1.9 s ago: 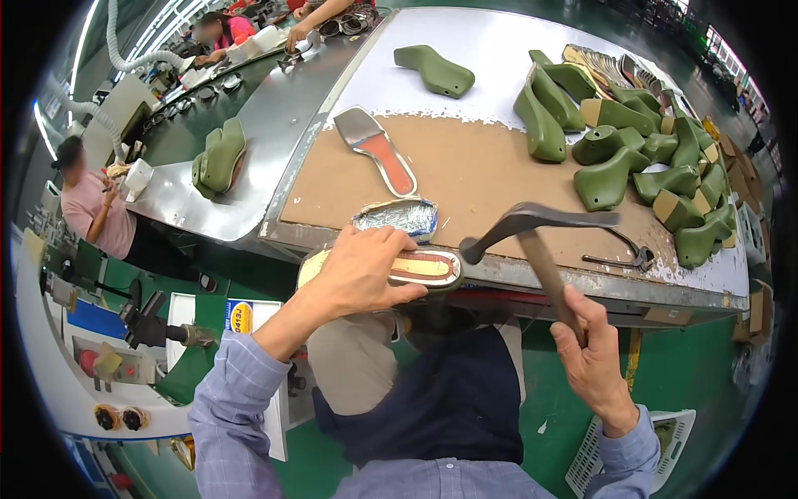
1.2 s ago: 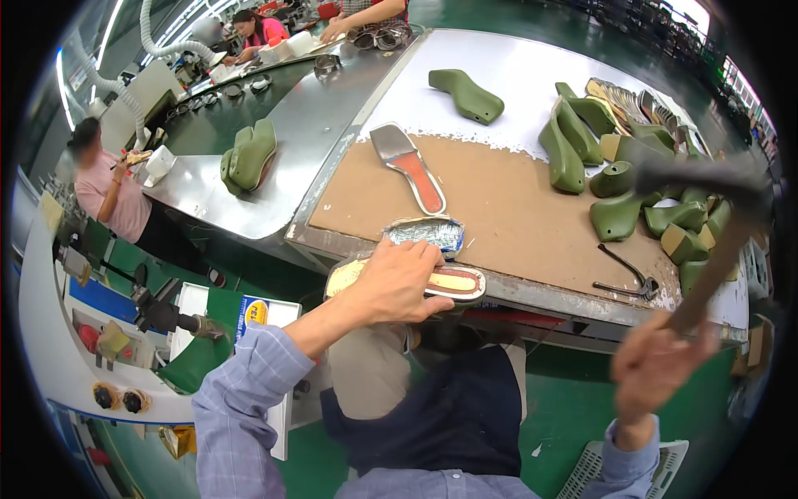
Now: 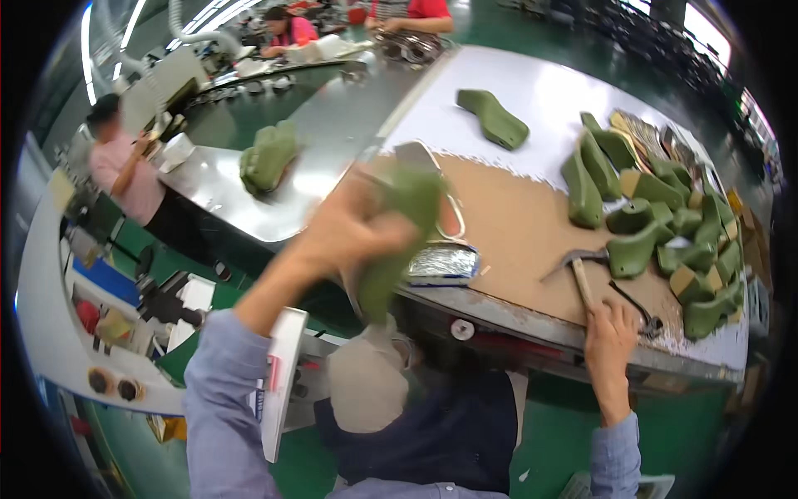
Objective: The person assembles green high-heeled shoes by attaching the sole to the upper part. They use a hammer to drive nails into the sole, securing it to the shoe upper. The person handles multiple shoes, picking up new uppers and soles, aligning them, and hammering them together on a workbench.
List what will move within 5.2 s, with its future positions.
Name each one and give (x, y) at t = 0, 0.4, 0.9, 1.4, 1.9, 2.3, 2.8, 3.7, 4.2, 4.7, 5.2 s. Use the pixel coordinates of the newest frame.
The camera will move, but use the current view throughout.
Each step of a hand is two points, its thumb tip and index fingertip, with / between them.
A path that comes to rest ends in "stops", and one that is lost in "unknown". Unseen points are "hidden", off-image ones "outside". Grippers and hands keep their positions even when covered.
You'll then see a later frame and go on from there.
hammer with wooden handle: (581, 279) (581, 274) (581, 274) (581, 274) (581, 274) (581, 274) (581, 274) (582, 281) (579, 304) (528, 326) (570, 331)
green shoe last: (401, 235) (288, 180) (292, 187) stops
green shoe last: (494, 117) (494, 117) (478, 117) (487, 164) (425, 237) (400, 326) (423, 319) (423, 323) (434, 328) (439, 330) (462, 335)
orange and yellow insole: (439, 197) (439, 197) (419, 157) (399, 156) (352, 136) (401, 305) (422, 301) (428, 304) (430, 309) (429, 308) (440, 311)
left hand: (393, 243)/(384, 199) (293, 208)/(275, 202) (465, 208)/(433, 169) (460, 183)/(453, 167) (408, 234)/(459, 232) (350, 284)/(349, 259) (452, 202)/(442, 200) (464, 307)/(461, 303) (460, 313)/(459, 306) (476, 323)/(463, 311) (444, 341)/(458, 300)
right hand: (591, 319)/(589, 301) (508, 215)/(514, 198) (500, 147)/(511, 114) (566, 204)/(530, 189) (478, 326)/(496, 250) (462, 339)/(450, 323) (454, 337)/(444, 322) (582, 325)/(589, 296) (579, 363)/(591, 330) (550, 389)/(560, 355) (558, 399)/(580, 364)

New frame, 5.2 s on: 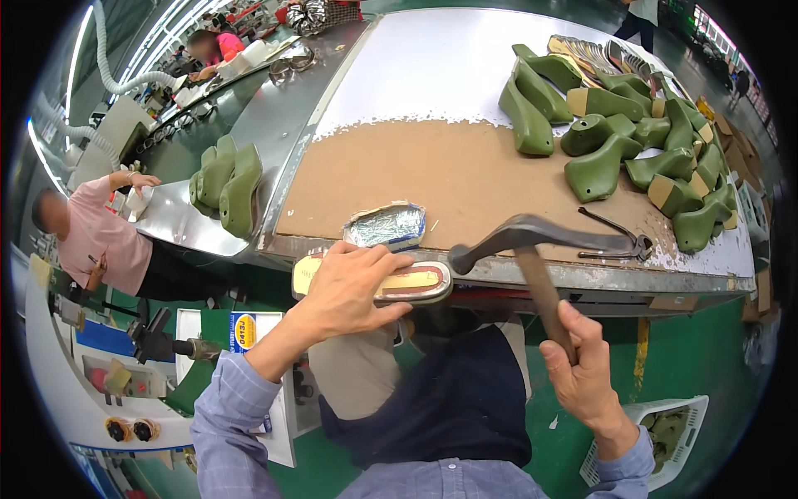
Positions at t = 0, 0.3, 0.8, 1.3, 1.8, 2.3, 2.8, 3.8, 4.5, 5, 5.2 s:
hammer with wooden handle: (535, 272) (629, 218) (744, 207) (501, 258) (537, 198) (540, 197) (540, 205) (520, 193) (529, 233) stops
green shoe last: (241, 190) (241, 190) (241, 190) (241, 190) (241, 190) (241, 184) (186, 205) (183, 197) hidden hidden hidden
green shoe last: (387, 301) (376, 301) (373, 301) (373, 300) (237, 159) (287, 176) (199, 191) (198, 177) stops
small box of nails: (385, 226) (385, 226) (385, 226) (385, 226) (385, 226) (385, 226) (385, 226) (419, 204) (413, 223) stops
left hand: (405, 309)/(408, 263) (404, 310)/(406, 267) (411, 307)/(408, 266) (405, 310)/(403, 266) (225, 183)/(225, 177) (281, 189)/(253, 194) (190, 201)/(171, 210) (418, 225)/(407, 183) (425, 154)/(414, 147) (582, 76)/(548, 78) (561, 53)/(529, 55)
right hand: (540, 350)/(555, 307) (586, 347)/(615, 292) (590, 348)/(626, 285) (531, 307)/(533, 273) (559, 241)/(552, 219) (565, 244)/(557, 222) (559, 252)/(552, 229) (546, 245)/(543, 223) (613, 111)/(612, 93) (595, 63)/(604, 67) (580, 65)/(591, 70)

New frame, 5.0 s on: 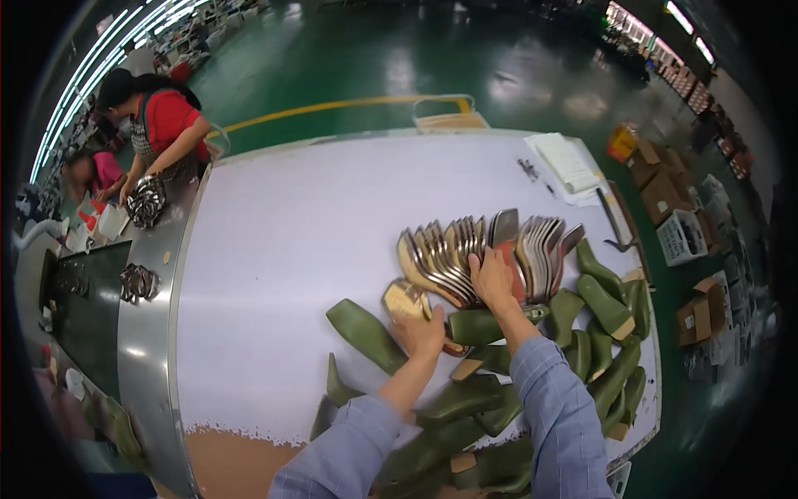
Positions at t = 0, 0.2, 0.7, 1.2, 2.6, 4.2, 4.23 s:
orange and yellow insole: hidden hidden hidden hidden (333, 273) outside outside
stack of yellow-faced insoles: (443, 259) (437, 265) (389, 263) (252, 441) (256, 452) stops
stack of orange-faced insoles: (534, 253) (534, 253) (534, 253) (534, 253) (391, 292) (197, 463) (197, 463)
left hand: (440, 308)/(394, 307) (417, 259)/(373, 255) (355, 255)/(338, 237) (219, 436)/(222, 427) (373, 338)/(329, 295) outside outside
right hand: (470, 259)/(486, 251) (444, 274)/(465, 260) (409, 283)/(413, 263) (258, 481)/(270, 462) (422, 319)/(437, 265) (345, 448)/(366, 421) (345, 445)/(364, 414)

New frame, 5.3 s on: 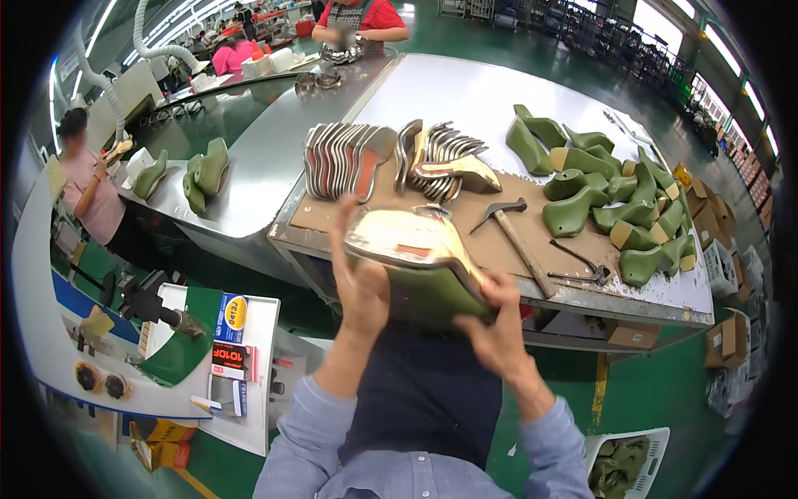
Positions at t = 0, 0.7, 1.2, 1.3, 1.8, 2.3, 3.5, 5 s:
hammer with wooden handle: (514, 237) (514, 237) (514, 237) (514, 237) (514, 237) (512, 235) (532, 266) (475, 258)
green shoe last: (421, 289) (383, 275) (388, 274) (389, 273) (389, 271) (385, 259) (388, 261) (387, 269)
orange and yellow insole: (411, 243) (391, 263) (391, 266) (392, 265) (392, 264) (383, 260) (383, 260) (383, 268)
left hand: (365, 257)/(361, 200) (409, 224)/(409, 214) (423, 217)/(420, 214) (422, 216)/(421, 212) (426, 219)/(426, 216) (433, 261)/(427, 254) (432, 270)/(429, 267) (418, 290)/(407, 256)
right hand: (457, 317)/(485, 286) (418, 297)/(420, 271) (418, 300)/(422, 275) (417, 300)/(421, 275) (419, 299)/(423, 275) (527, 271)/(531, 246) (534, 335)/(548, 299) (505, 308)/(504, 273)

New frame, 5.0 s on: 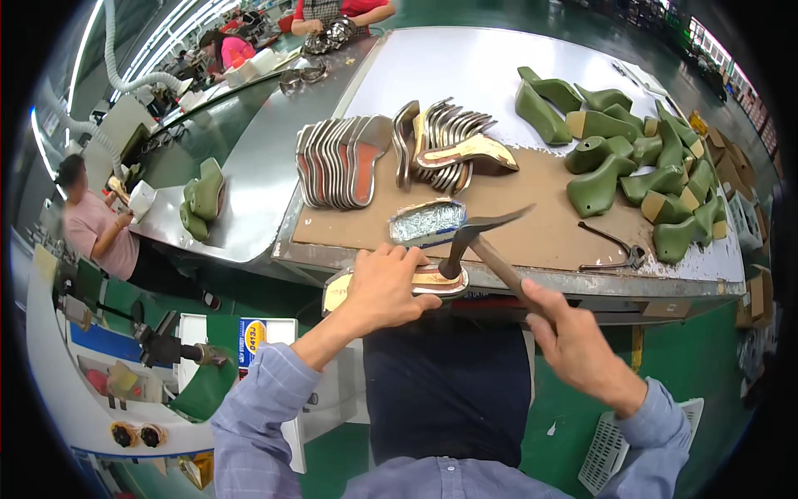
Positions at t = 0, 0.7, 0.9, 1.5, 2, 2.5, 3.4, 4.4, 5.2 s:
hammer with wooden handle: (494, 262) (611, 221) (506, 269) (488, 277) (534, 213) (518, 206) (538, 223) stops
green shoe last: (393, 297) (390, 301) (390, 302) (391, 305) (385, 301) (200, 211) (220, 206) stops
green shoe last: (666, 208) (666, 208) (666, 208) (666, 208) (666, 208) (666, 208) (666, 208) (680, 199) (390, 305)
orange and yellow insole: (469, 152) (469, 152) (469, 152) (469, 152) (469, 152) (469, 152) (393, 116) (333, 315) (324, 237)
left hand: (434, 302)/(419, 264) (434, 302)/(417, 262) (432, 302)/(416, 263) (434, 302)/(413, 254) (429, 300)/(428, 251) (231, 218)/(210, 218) (381, 147)/(378, 130) (350, 330)/(347, 309) (348, 299)/(387, 270)
right hand: (531, 323)/(528, 284) (571, 315)/(584, 278) (526, 330)/(532, 294) (508, 341)/(516, 304) (554, 259)/(545, 237) (546, 263)/(540, 244) (614, 194)/(645, 186) (650, 203)/(655, 188) (456, 345)/(458, 296)

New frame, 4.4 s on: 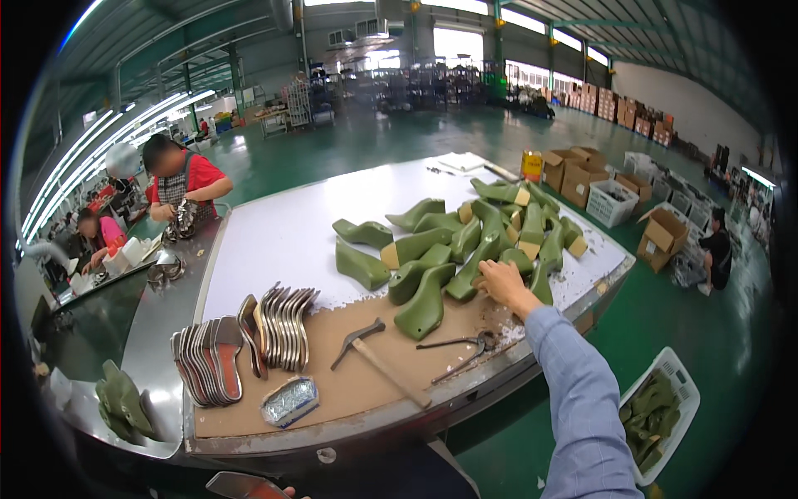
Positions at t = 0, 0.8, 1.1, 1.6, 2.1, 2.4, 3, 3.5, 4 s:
hammer with wooden handle: (380, 364) (380, 364) (380, 364) (380, 364) (380, 364) (380, 364) (380, 364) (380, 364) (390, 349)
green shoe last: (511, 262) (271, 469) (298, 485) (295, 459) (286, 468) (295, 461) (296, 465) (278, 468) (281, 466)
orange and yellow insole: (247, 487) (206, 432) (230, 446) (258, 444) (271, 457) (282, 449) (288, 453) (269, 456) (274, 452)
left hand: (269, 495)/(261, 480) (247, 473)/(269, 445) (263, 488)/(281, 451) (205, 444)/(206, 422) (237, 457)/(226, 442) (286, 397)/(284, 391) (279, 386)/(278, 380) (295, 438)/(289, 438) (311, 446)/(308, 443)
right hand: (487, 283)/(486, 268) (323, 486)/(314, 452) outside/(331, 494) (340, 455)/(328, 434) (328, 459)/(311, 442) (331, 459)/(317, 441) (328, 462)/(315, 443) (346, 443)/(334, 418) (413, 384)/(405, 360)

